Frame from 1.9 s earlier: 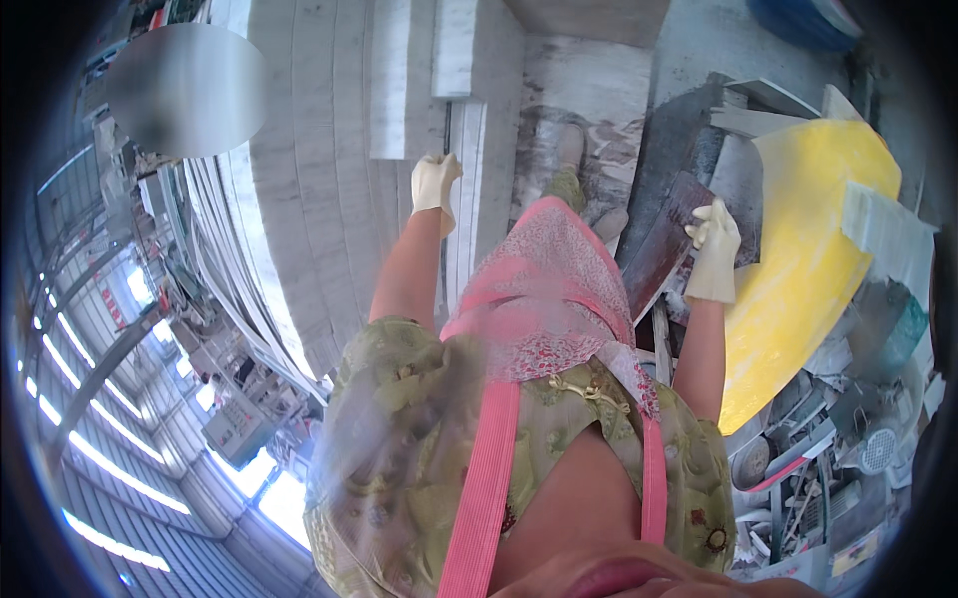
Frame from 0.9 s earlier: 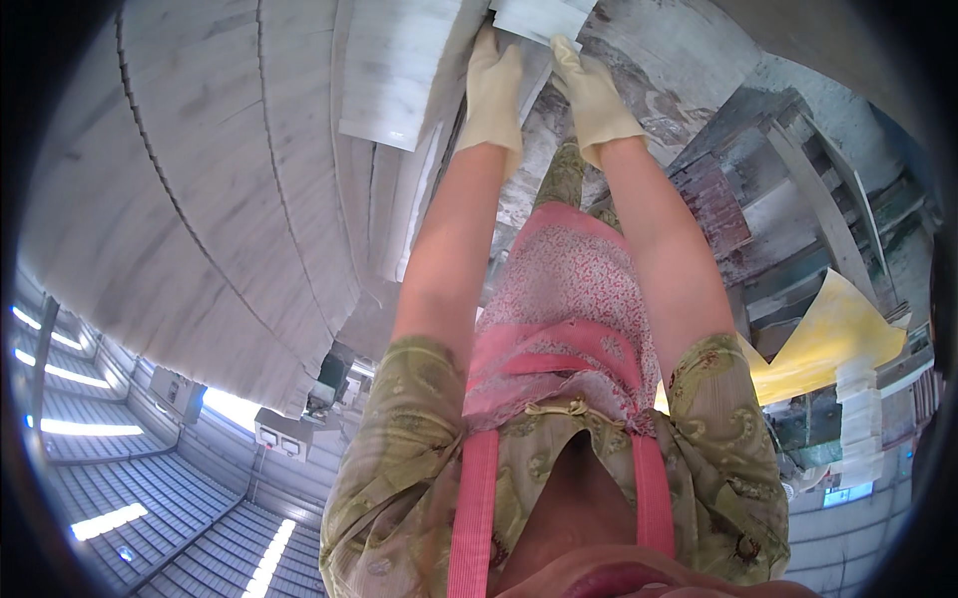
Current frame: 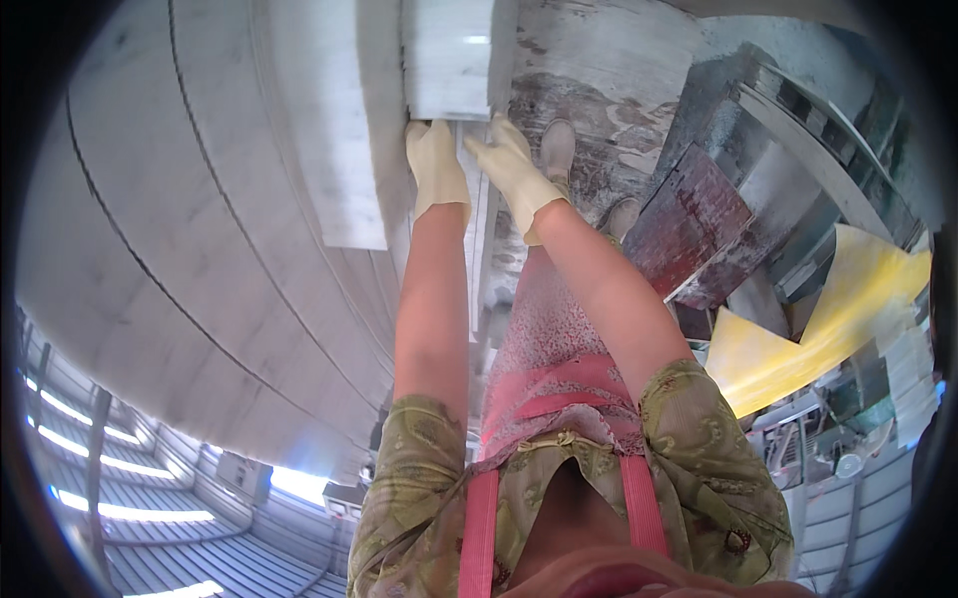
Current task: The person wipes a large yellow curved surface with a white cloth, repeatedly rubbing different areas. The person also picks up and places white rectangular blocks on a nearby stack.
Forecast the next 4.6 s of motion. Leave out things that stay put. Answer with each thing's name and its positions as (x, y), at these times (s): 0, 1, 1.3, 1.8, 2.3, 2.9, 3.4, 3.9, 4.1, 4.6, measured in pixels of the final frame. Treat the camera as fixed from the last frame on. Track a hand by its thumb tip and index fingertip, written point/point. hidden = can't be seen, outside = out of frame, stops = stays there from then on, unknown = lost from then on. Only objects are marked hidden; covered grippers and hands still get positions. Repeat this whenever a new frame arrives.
left hand: (441, 109)/(443, 115) (363, 81)/(311, 69) (365, 71)/(327, 68) (423, 121)/(388, 90) (510, 354)/(502, 345) (491, 309)/(482, 292) (473, 291)/(458, 270) (437, 200)/(430, 188) (441, 175)/(439, 166) (461, 190)/(465, 181)
right hand: (465, 138)/(488, 114) (630, 235)/(620, 231) (655, 272)/(654, 255) (686, 280)/(681, 271) (684, 293)/(675, 288) (672, 299)/(660, 309) (676, 289)/(665, 291) (673, 276)/(664, 274) (664, 271)/(657, 269) (665, 242)/(660, 238)

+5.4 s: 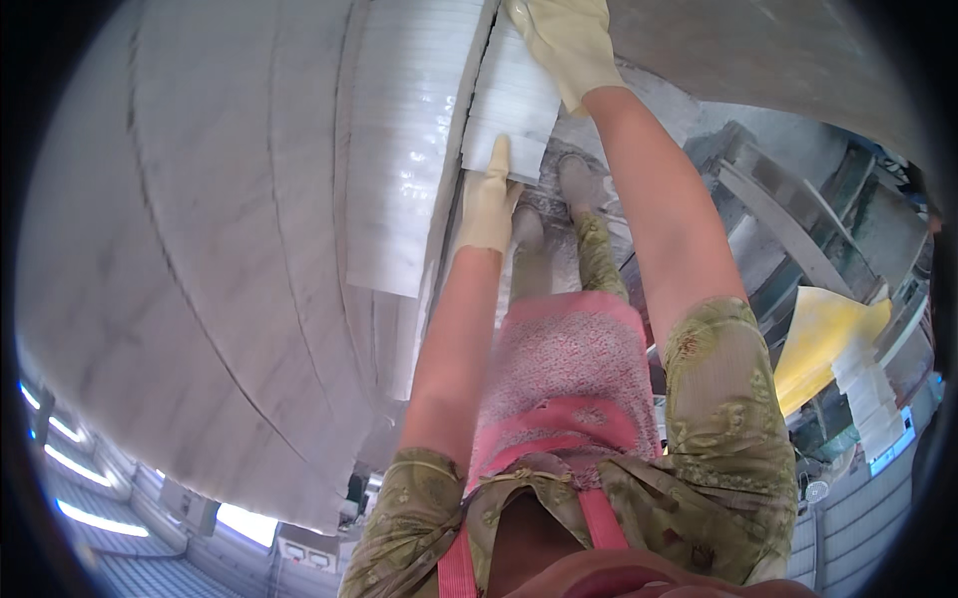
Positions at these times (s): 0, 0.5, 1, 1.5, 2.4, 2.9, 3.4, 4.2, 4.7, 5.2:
left hand: (502, 143)/(503, 142) (501, 152)/(481, 151) (507, 157)/(483, 161) (501, 159)/(483, 162) (506, 156)/(489, 162) (489, 145)/(502, 153) (472, 177)/(453, 168) (447, 357)/(448, 345) (450, 387)/(448, 376) (463, 368)/(464, 360)
right hand: outside (524, 13)/outside (532, 10)/outside (534, 13)/outside (523, 26)/outside (503, 9)/outside (687, 258)/(684, 243) (679, 429)/(701, 434) (678, 418)/(700, 418) (687, 437)/(703, 429)

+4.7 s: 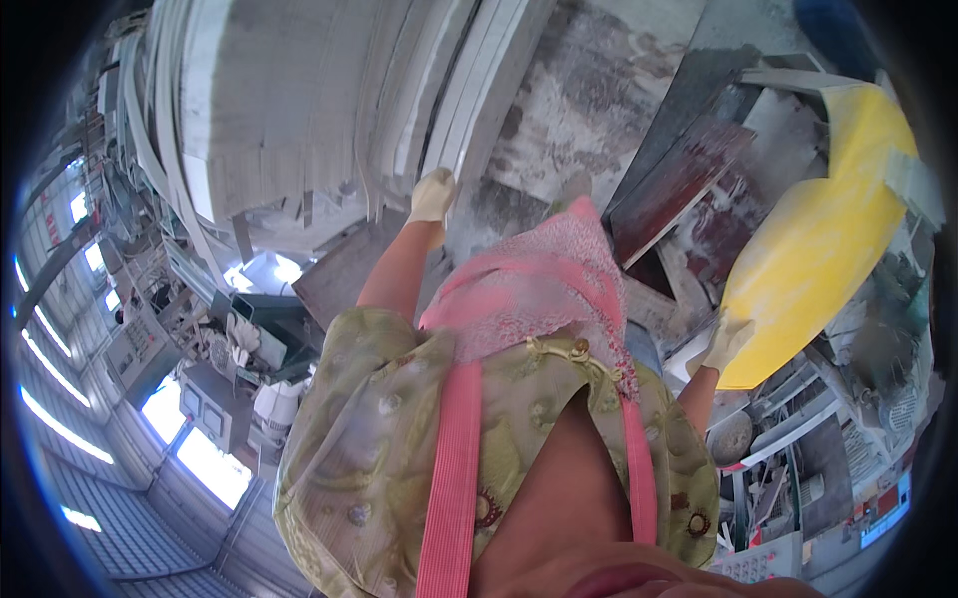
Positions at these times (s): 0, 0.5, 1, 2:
left hand: (449, 175)/(450, 172) (469, 196)/(472, 193) (466, 201)/(469, 196) (457, 156)/(456, 143)
right hand: (727, 310)/(752, 320) (746, 306)/(763, 310) (688, 329)/(717, 324) (686, 406)/(704, 401)

